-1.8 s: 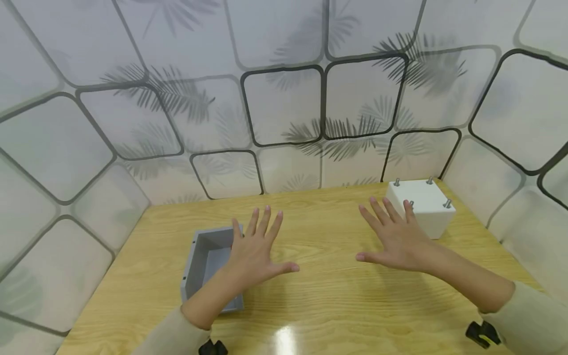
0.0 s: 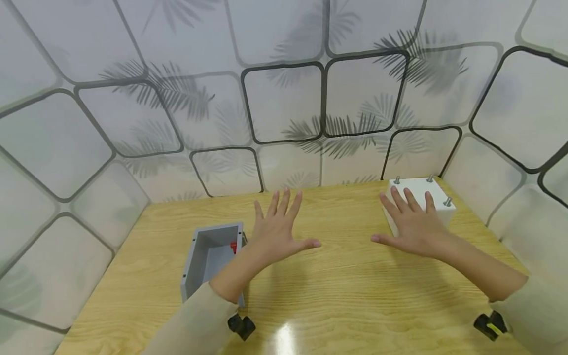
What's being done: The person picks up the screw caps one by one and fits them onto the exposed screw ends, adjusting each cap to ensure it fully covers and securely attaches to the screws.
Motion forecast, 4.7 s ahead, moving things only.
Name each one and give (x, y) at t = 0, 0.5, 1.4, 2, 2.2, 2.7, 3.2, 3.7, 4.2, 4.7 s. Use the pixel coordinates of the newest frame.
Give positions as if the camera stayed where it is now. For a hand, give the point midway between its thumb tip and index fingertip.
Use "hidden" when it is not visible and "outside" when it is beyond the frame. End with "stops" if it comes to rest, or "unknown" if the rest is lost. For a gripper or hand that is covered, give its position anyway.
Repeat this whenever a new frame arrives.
left hand: (310, 215) (316, 210) (328, 207) (335, 207) (339, 207) (345, 205) (352, 203) (355, 202) (361, 200) (369, 201)
right hand: (375, 214) (381, 209) (396, 205) (406, 201) (410, 199) (420, 193) (437, 181) (454, 176) (461, 175) (465, 175)

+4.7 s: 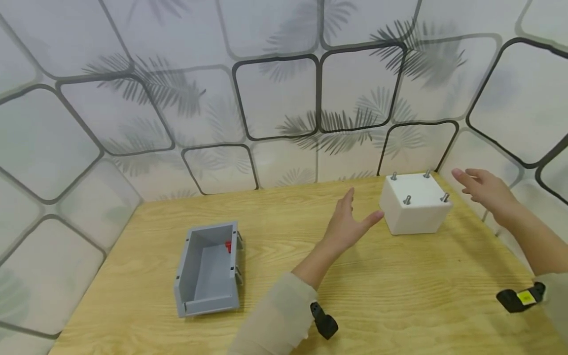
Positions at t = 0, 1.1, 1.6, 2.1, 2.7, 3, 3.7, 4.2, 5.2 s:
left hand: (366, 198) (368, 205) (372, 204) (381, 202) (386, 196) (392, 198) stops
right hand: (463, 171) (451, 187) (450, 188) (449, 191) (444, 189) (444, 188) (436, 192) stops

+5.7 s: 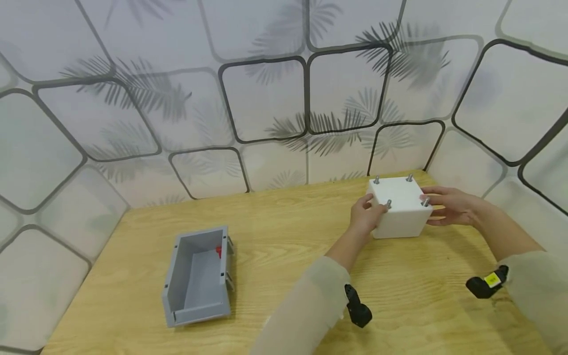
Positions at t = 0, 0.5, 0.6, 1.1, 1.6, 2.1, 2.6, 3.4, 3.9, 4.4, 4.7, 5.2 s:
white block with four screws: (399, 207) (397, 208) (396, 209) (393, 210) (391, 211) (388, 212) (387, 213) (383, 214) (381, 216) (378, 219) (376, 220) (372, 222)
left hand: (380, 200) (377, 201) (377, 202) (373, 204) (370, 206) (368, 207) (366, 208) (363, 209) (360, 212) (356, 214) (355, 215) (350, 217)
right hand: (417, 194) (413, 195) (413, 196) (410, 196) (407, 197) (405, 197) (403, 198) (400, 201) (396, 203) (394, 206) (391, 207) (386, 209)

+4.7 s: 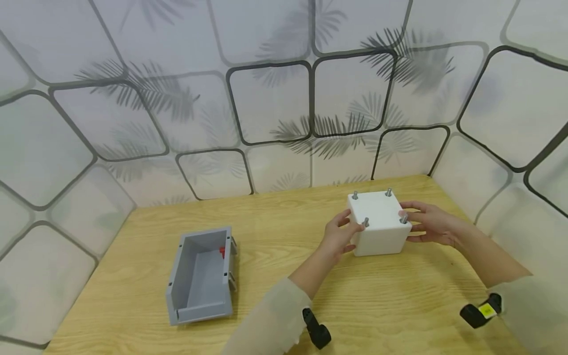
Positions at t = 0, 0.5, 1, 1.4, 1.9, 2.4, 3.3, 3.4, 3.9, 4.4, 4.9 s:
white block with four screws: (379, 223) (374, 224) (371, 226) (368, 227) (365, 228) (361, 230) (352, 235) (351, 234) (345, 236) (341, 238) (339, 241)
left hand: (358, 217) (352, 220) (349, 221) (347, 222) (343, 224) (339, 225) (329, 230) (328, 230) (321, 231) (318, 233) (314, 236)
right hand: (394, 210) (389, 212) (386, 214) (385, 214) (381, 216) (378, 218) (370, 222) (369, 222) (362, 221) (359, 221) (355, 223)

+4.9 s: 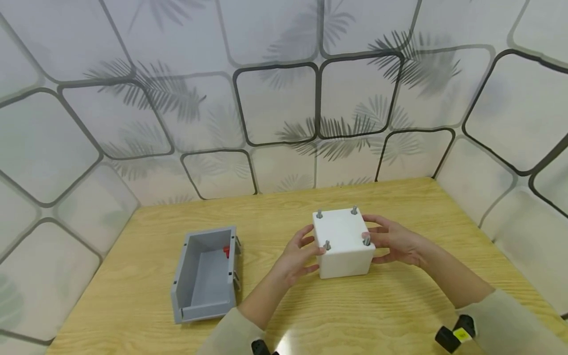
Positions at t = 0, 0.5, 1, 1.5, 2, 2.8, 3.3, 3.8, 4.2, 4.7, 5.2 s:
white block with four screws: (343, 243) (339, 245) (332, 246) (327, 249) (324, 248) (324, 250) (324, 253) (321, 257) (318, 261) stops
left hand: (319, 237) (315, 239) (307, 240) (302, 243) (299, 244) (299, 245) (298, 248) (295, 253) (291, 256) (288, 255) (288, 252)
right hand: (360, 225) (356, 228) (349, 229) (343, 232) (340, 232) (341, 233) (340, 236) (337, 241) (335, 244) (334, 242) (333, 239)

